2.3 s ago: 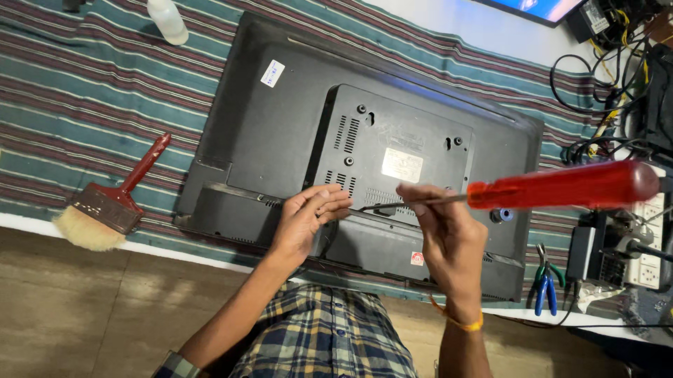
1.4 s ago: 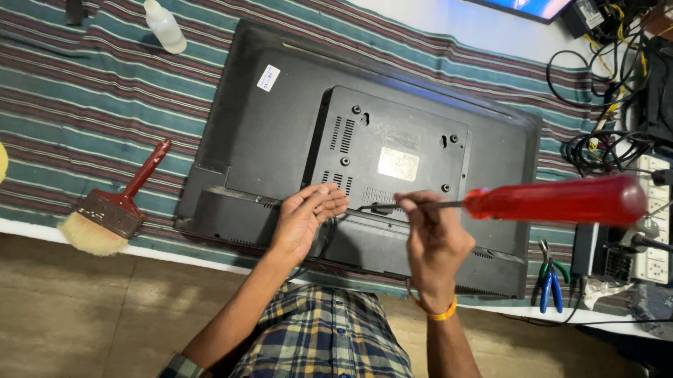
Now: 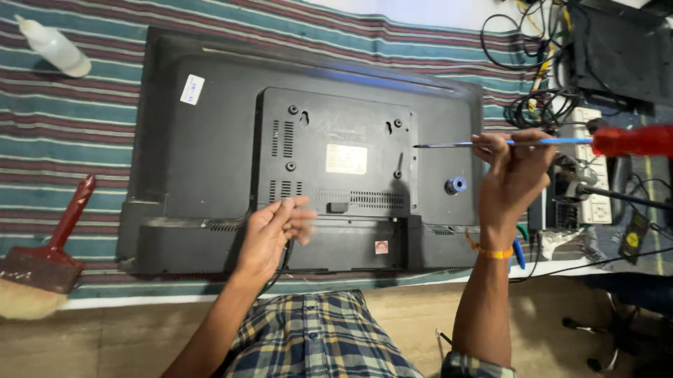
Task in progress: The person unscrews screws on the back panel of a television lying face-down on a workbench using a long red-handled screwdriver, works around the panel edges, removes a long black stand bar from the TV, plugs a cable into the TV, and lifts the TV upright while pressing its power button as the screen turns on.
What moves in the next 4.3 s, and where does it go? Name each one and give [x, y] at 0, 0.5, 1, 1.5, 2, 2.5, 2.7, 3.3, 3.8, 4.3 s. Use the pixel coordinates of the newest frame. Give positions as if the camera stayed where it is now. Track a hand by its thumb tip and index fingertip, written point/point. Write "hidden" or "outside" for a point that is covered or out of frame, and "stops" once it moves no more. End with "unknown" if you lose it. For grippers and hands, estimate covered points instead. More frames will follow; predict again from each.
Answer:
long red-handled screwdriver: [584, 141] [552, 91] [542, 68] [538, 72] [529, 66] [522, 86] [509, 142] [503, 287] [500, 346] [497, 357]
left hand: [285, 203]/[304, 200] [286, 206]/[301, 200] [284, 206]/[302, 200] [281, 207]/[296, 200] [274, 201]/[292, 196] [261, 193]/[283, 182] [270, 195]/[274, 196] [295, 220]/[305, 225] [319, 243]/[327, 253] [326, 246]/[330, 266]
right hand: [501, 135]/[513, 139] [478, 101]/[488, 100] [471, 83]/[481, 72] [478, 77]/[489, 69] [476, 84]/[479, 80] [481, 79]/[480, 84] [457, 126]/[468, 127] [432, 262]/[444, 261] [437, 308]/[452, 311] [411, 316]/[433, 309]

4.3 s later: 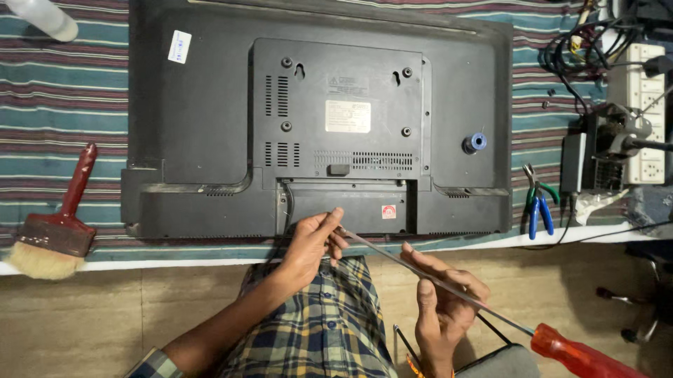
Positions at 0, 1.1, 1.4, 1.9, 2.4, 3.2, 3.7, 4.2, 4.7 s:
long red-handled screwdriver: [515, 325] [497, 189] [490, 172] [475, 182] [468, 163] [471, 167] [469, 168] [481, 179] [470, 180]
left hand: [336, 212]/[342, 232] [320, 213]/[338, 217] [321, 212]/[335, 205] [322, 208]/[337, 211] [322, 204]/[336, 208] [317, 202]/[333, 204] [309, 196]/[329, 197] [298, 188]/[323, 188] [285, 176]/[326, 182]
right hand: [424, 282]/[447, 276] [399, 183]/[410, 167] [404, 181]/[412, 161] [394, 166]/[404, 172] [392, 165]/[394, 151] [387, 163]/[397, 166] [388, 179]/[383, 167] [391, 168]/[393, 165] [385, 170]/[394, 170]

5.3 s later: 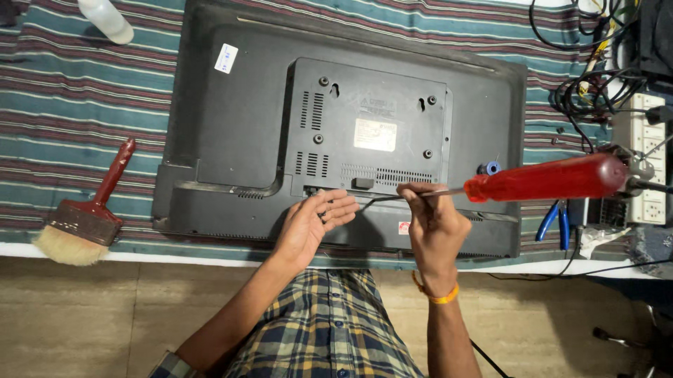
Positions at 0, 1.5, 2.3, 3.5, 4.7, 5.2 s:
long red-handled screwdriver: [489, 187] [498, 200] [542, 257] [413, 111] [360, 118] [360, 125]
left hand: [320, 193]/[344, 194] [324, 197]/[337, 196] [316, 188]/[330, 192] [223, 186]/[240, 176] [221, 181]/[255, 166] [233, 184]/[257, 162]
right hand: [410, 188]/[414, 185] [415, 200]/[418, 187] [466, 223]/[488, 229] [334, 138]/[346, 129] [302, 154]/[294, 141] [297, 133]/[298, 125]

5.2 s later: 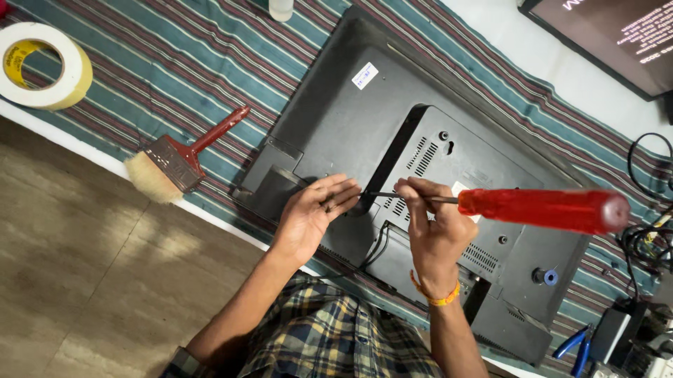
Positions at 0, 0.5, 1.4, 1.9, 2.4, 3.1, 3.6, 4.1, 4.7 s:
long red-handled screwdriver: [484, 203] [475, 187] [471, 180] [466, 174] [531, 213] [555, 244] [577, 217] [563, 77] [542, 79]
left hand: [322, 190]/[343, 176] [328, 188]/[339, 187] [323, 187]/[345, 192] [332, 197]/[340, 189] [329, 185]/[337, 185] [342, 176]/[352, 184] [352, 166]/[371, 181] [345, 184]/[361, 192] [344, 181]/[359, 190]
right hand: [415, 179]/[421, 174] [401, 182]/[415, 186] [404, 180]/[411, 179] [400, 178]/[406, 173] [433, 187]/[440, 192] [467, 212]/[481, 218] [484, 184]/[499, 188] [479, 95]/[491, 89] [462, 91]/[474, 92]

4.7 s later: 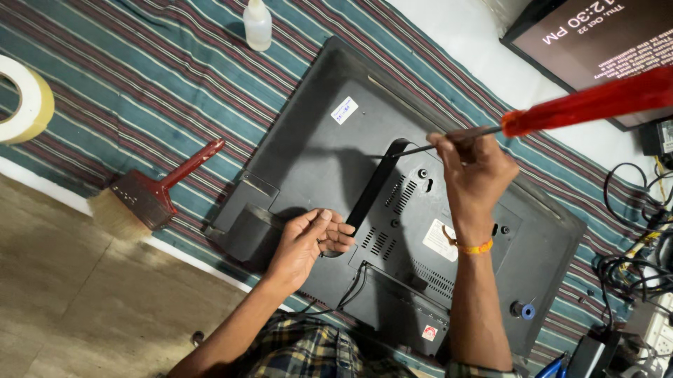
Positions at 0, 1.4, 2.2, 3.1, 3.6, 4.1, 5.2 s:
long red-handled screwdriver: [520, 123] [554, 121] outside outside [651, 291] [602, 247] [586, 163]
left hand: [324, 213]/[339, 222] [302, 189]/[330, 186] [377, 225]/[386, 232] [413, 258]/[426, 257] [392, 224]/[407, 233] [386, 243]/[404, 248] [381, 245]/[396, 237]
right hand: [442, 129]/[454, 131] [467, 123]/[464, 127] [514, 317]/[515, 317] [617, 325]/[629, 334] [574, 246]/[587, 247] [515, 216]/[530, 212] [525, 167]/[535, 166]

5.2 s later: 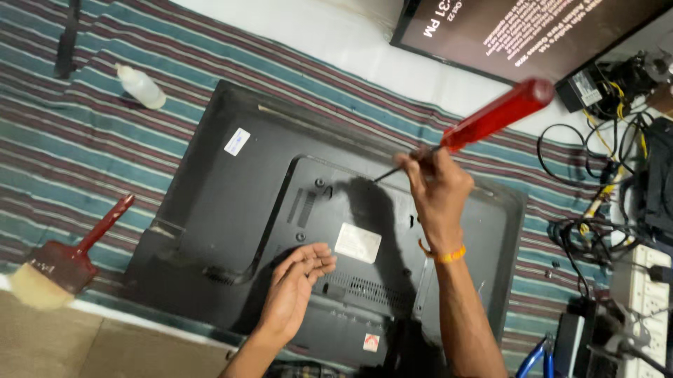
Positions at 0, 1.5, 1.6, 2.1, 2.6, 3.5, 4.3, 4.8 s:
long red-handled screwdriver: [461, 135] outside outside outside outside outside outside outside
left hand: [311, 262]/[327, 251] [364, 300]/[376, 308] [377, 310]/[388, 319] [394, 335]/[401, 347] [410, 330]/[424, 352] [278, 291]/[297, 285] [226, 305]/[231, 286] [271, 307]/[291, 312]
right hand: [410, 153]/[420, 150] outside outside outside outside outside [502, 374]/outside [450, 355]/[459, 363]

